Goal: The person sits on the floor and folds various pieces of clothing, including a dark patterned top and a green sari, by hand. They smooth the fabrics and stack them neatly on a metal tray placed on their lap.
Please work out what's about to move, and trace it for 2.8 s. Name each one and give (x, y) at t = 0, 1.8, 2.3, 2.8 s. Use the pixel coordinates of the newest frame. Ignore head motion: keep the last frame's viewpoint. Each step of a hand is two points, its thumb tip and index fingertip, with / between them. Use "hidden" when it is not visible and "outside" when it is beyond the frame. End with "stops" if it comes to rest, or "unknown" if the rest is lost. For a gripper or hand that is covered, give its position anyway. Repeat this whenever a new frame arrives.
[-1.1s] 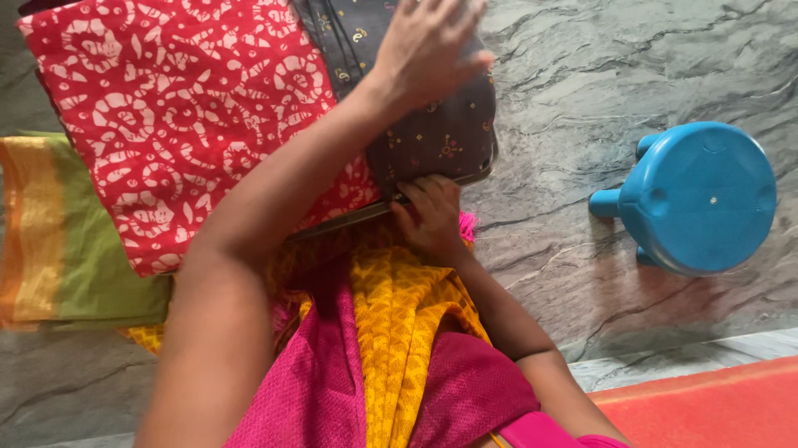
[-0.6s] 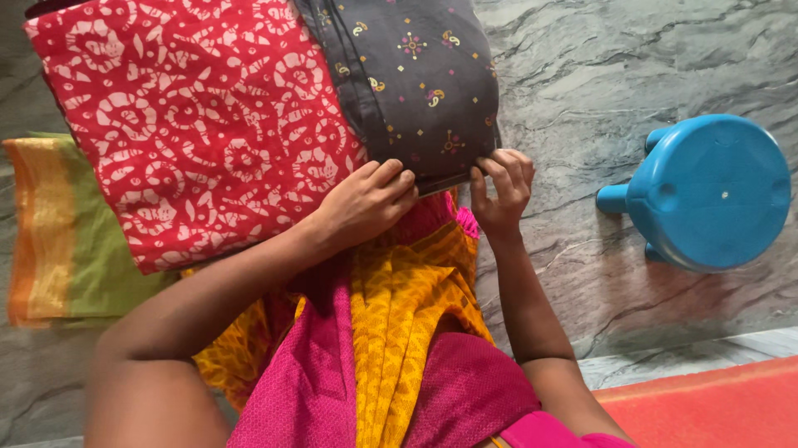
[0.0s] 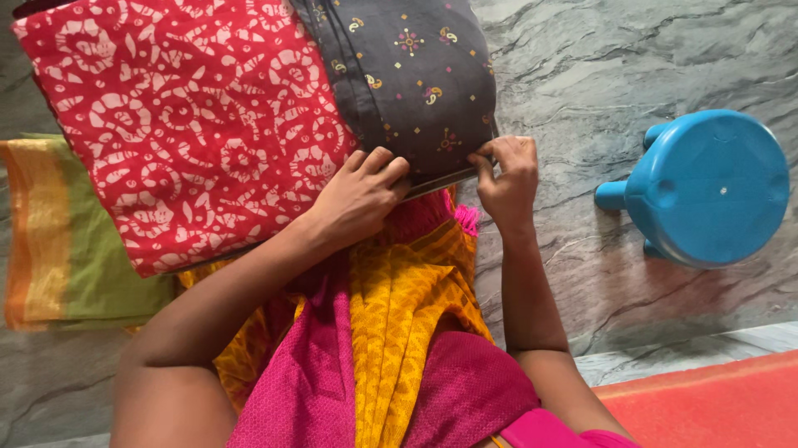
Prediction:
right hand: (473, 156)/(480, 155) (413, 113)/(437, 73) (415, 110)/(437, 71) (428, 116)/(448, 80)

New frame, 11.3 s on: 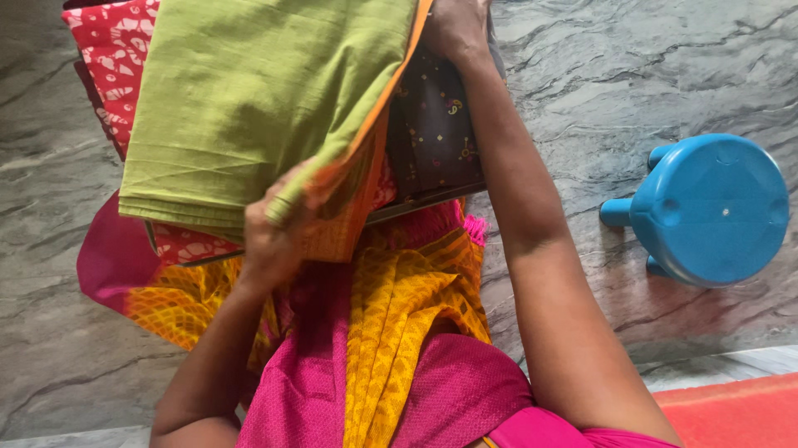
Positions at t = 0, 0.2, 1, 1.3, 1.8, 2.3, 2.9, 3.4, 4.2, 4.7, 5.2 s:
green sari with orange border: (269, 117) (262, 121) (261, 120) (262, 119) (262, 117) (271, 105) (310, 118) (301, 116) (296, 115) (299, 117) (299, 108)
left hand: (312, 199)/(308, 166) (251, 179)/(258, 156) (215, 162)/(263, 136) (222, 171)/(269, 148) (260, 189)/(280, 175) outside (115, 170)/(80, 119) (139, 172)/(106, 102) (94, 152)/(38, 61) (128, 189)/(38, 123) (367, 161)/(340, 97)

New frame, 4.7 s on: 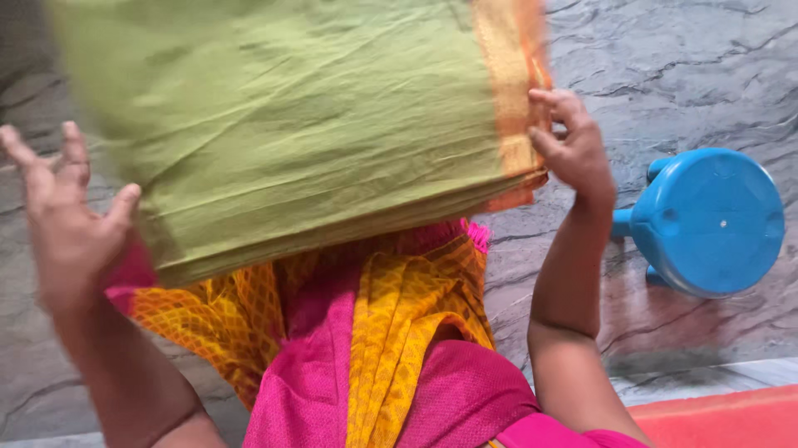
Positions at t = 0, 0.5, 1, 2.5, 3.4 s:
left hand: (142, 185)/(58, 119) (375, 163)/(351, 100) (285, 163)/(234, 105) (304, 26)/outside (278, 53)/(243, 28)
right hand: (543, 125)/(550, 82) (311, 177)/(320, 110) (379, 126)/(399, 71) (470, 83)/(503, 42) (224, 44)/(228, 21)

